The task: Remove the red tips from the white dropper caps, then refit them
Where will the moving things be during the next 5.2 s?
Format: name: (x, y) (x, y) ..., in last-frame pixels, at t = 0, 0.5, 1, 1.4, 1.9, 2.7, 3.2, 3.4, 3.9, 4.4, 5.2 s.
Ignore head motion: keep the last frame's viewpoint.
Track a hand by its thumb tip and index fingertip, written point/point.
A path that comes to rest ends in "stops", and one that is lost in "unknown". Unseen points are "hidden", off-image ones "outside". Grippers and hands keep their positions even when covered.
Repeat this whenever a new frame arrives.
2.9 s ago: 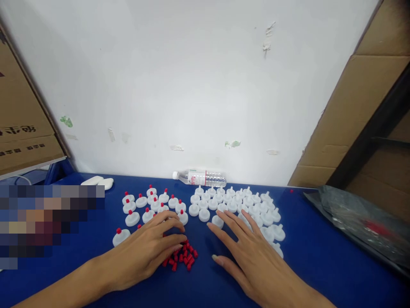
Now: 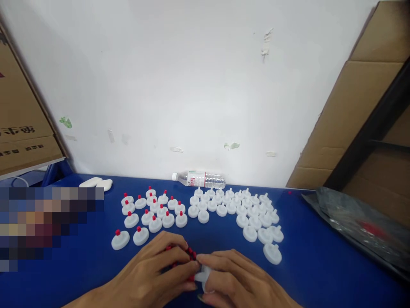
white dropper cap: (205, 276) (188, 255) (175, 237) (162, 202) (158, 204) (153, 209) stops
white dropper cap: (222, 210) (222, 210) (222, 210) (222, 210) (220, 215) (208, 240) (208, 241) (208, 239) (210, 242) (205, 265) (200, 266)
small red tip: (192, 277) (191, 280) (162, 227) (155, 197) (154, 199) stops
small red tip: hidden hidden hidden hidden hidden hidden (182, 245) (181, 244) (181, 236) hidden hidden
left hand: (189, 281)/(200, 273) (194, 285)/(202, 289) (166, 229)/(168, 229) (158, 203)/(160, 196) (159, 203)/(159, 198) (170, 239)/(190, 243) (173, 237)/(187, 245) (175, 238)/(184, 247) (177, 236)/(184, 237) (178, 254)/(192, 255) (179, 281)/(197, 280)

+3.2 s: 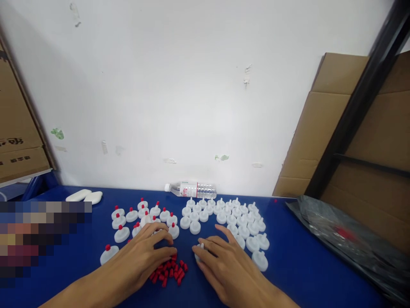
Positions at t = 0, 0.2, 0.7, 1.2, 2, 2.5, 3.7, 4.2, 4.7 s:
white dropper cap: (200, 252) (200, 250) (202, 253) (196, 274) (192, 275) (189, 278) (187, 296) (144, 222) hidden
small red tip: (174, 257) (173, 256) (173, 247) hidden hidden (180, 277) hidden hidden hidden
left hand: (165, 249)/(179, 257) (168, 250)/(176, 259) (169, 247)/(177, 248) (171, 265)/(184, 265) (172, 289)/(188, 289) (167, 285)/(183, 280) (181, 291)/(173, 300) (139, 224)/(145, 224) (130, 211)/(133, 219)
right hand: (200, 261)/(192, 252) (201, 262)/(192, 252) (205, 259)/(192, 255) (200, 277)/(186, 287) (195, 280)/(190, 283) (181, 307)/(186, 257) unknown

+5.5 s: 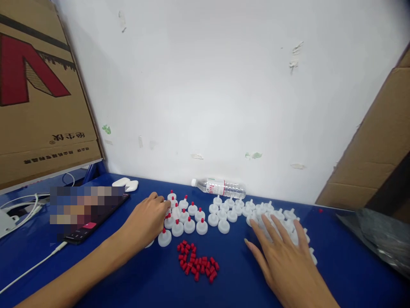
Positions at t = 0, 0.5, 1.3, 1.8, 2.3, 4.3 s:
white dropper cap: (224, 226) (224, 226) (235, 234) (237, 251) (230, 267) (224, 280)
left hand: (164, 208)/(165, 215) (171, 204)/(174, 204) (209, 289)/(215, 290) (207, 263)/(217, 269) (209, 265)/(218, 268) (215, 271)/(218, 295)
right hand: (253, 242)/(250, 220) (240, 257)/(235, 231) (233, 266)/(226, 233) (238, 259)/(230, 254) (236, 269)/(221, 272) (224, 298)/(214, 296)

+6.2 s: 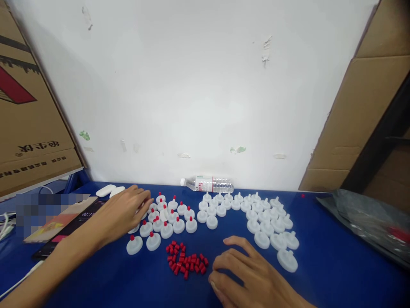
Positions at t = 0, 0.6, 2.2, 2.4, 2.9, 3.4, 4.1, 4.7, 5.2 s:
white dropper cap: (133, 228) (124, 242) (111, 250) (105, 256) (94, 264) (129, 227) stops
left hand: (152, 202)/(146, 211) (151, 208)/(166, 214) (129, 229)/(112, 237) (123, 236)/(112, 242) (108, 251)/(106, 247) (136, 207)/(129, 218) (178, 229)/(198, 223) (166, 228)/(199, 222) (166, 227)/(193, 219)
right hand: (219, 274)/(214, 284) (219, 281)/(219, 297) (218, 276)/(217, 291) (218, 277)/(216, 290) (218, 281)/(218, 295) (217, 272)/(215, 283) (222, 267)/(208, 263) (217, 260)/(208, 238) (214, 265)/(207, 240)

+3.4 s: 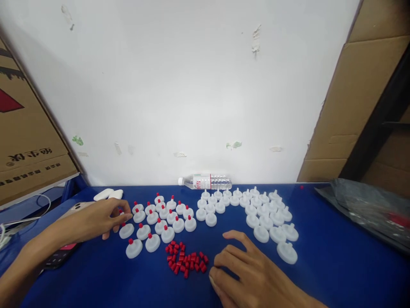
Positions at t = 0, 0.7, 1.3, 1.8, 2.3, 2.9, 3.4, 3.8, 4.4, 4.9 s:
white dropper cap: (211, 220) (211, 220) (211, 220) (210, 225) (212, 227) (214, 230) (216, 231) (216, 233) (215, 246) (213, 253)
small red tip: hidden hidden hidden hidden hidden hidden hidden (184, 237) (196, 244) (197, 251)
left hand: (133, 210)/(127, 221) (177, 228)/(196, 222) (164, 229)/(197, 220) (165, 228)/(192, 218) (175, 226)/(190, 219) (178, 235)/(185, 240) (181, 242)/(186, 248) (182, 234)/(187, 240) (191, 242)/(198, 245) (194, 247)/(201, 251)
right hand: (216, 270)/(214, 280) (221, 264)/(207, 261) (216, 257)/(207, 235) (214, 262)/(206, 238) (216, 264)/(208, 230) (216, 265)/(207, 240) (217, 266)/(208, 235) (219, 264)/(208, 237) (229, 257)/(206, 256) (224, 267)/(202, 261)

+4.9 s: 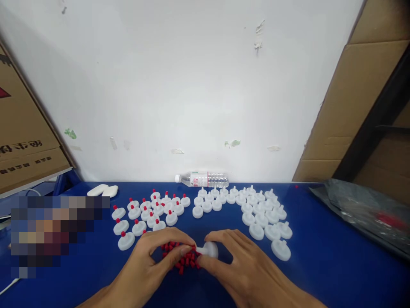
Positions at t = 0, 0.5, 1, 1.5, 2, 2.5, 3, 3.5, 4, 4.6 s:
white dropper cap: (209, 250) (210, 262) (207, 264) (208, 262) (206, 270) (207, 267) (207, 270) (205, 274) (200, 283) (203, 276)
small red tip: (193, 248) (195, 256) (187, 279) (189, 287) (190, 262) (193, 265) (192, 264) hidden hidden hidden
left hand: (190, 244)/(197, 248) (190, 259)/(200, 263) (183, 264)/(193, 269) (185, 287)/(193, 282) (185, 256)/(190, 259) (190, 269)/(195, 263) (191, 270)/(191, 264) (194, 272)/(201, 268) (190, 284)/(192, 287) (190, 276)/(195, 273)
right hand: (219, 263)/(198, 258) (217, 269)/(206, 264) (217, 273)/(202, 265) (216, 268)/(205, 260) (211, 275)/(201, 267) (211, 276)/(202, 265) (213, 275)/(203, 267) (208, 284)/(202, 275) (208, 285)/(200, 287) (206, 286)/(201, 275)

